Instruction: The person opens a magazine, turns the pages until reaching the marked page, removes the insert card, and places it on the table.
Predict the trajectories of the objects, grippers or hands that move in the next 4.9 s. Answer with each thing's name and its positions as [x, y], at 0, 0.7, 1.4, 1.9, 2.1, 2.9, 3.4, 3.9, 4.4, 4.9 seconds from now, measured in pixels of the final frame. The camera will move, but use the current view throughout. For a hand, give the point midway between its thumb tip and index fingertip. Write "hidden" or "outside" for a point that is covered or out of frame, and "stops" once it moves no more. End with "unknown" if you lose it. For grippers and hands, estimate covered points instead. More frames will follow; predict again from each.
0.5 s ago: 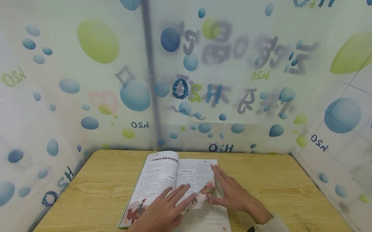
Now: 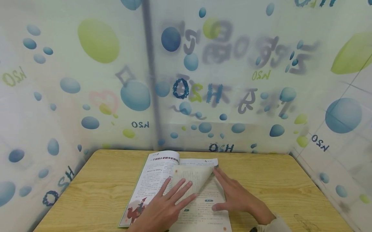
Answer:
left hand: [185, 205] [179, 209] [176, 205] [173, 202] [173, 201] [173, 201] [172, 201] [173, 200] [175, 201] [186, 213]
right hand: [208, 188] [212, 209] [212, 209] [213, 209] [212, 209] [212, 209] [211, 208] [211, 207] [208, 200] [205, 191]

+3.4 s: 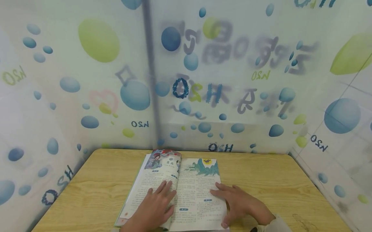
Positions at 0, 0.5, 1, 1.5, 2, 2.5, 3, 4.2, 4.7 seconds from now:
left hand: [172, 200] [172, 200] [175, 201] [185, 212] [185, 204] [190, 207] [182, 208] [172, 203] [172, 203]
right hand: [211, 208] [210, 206] [207, 199] [204, 190] [204, 187] [208, 176] [209, 195] [209, 203] [208, 203]

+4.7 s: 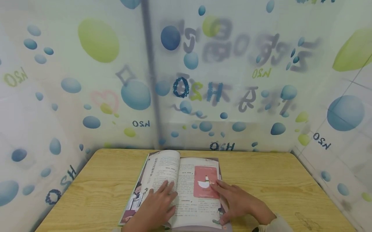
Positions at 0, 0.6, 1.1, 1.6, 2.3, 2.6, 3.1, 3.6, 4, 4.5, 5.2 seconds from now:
pink insert card: [206, 182] [206, 182] [206, 181] [206, 181] [207, 181] [206, 181] [208, 182] [217, 180] [233, 182] [245, 187] [244, 189]
right hand: [210, 202] [208, 177] [204, 178] [204, 178] [204, 176] [203, 174] [209, 169] [218, 165] [232, 166] [243, 172] [239, 179]

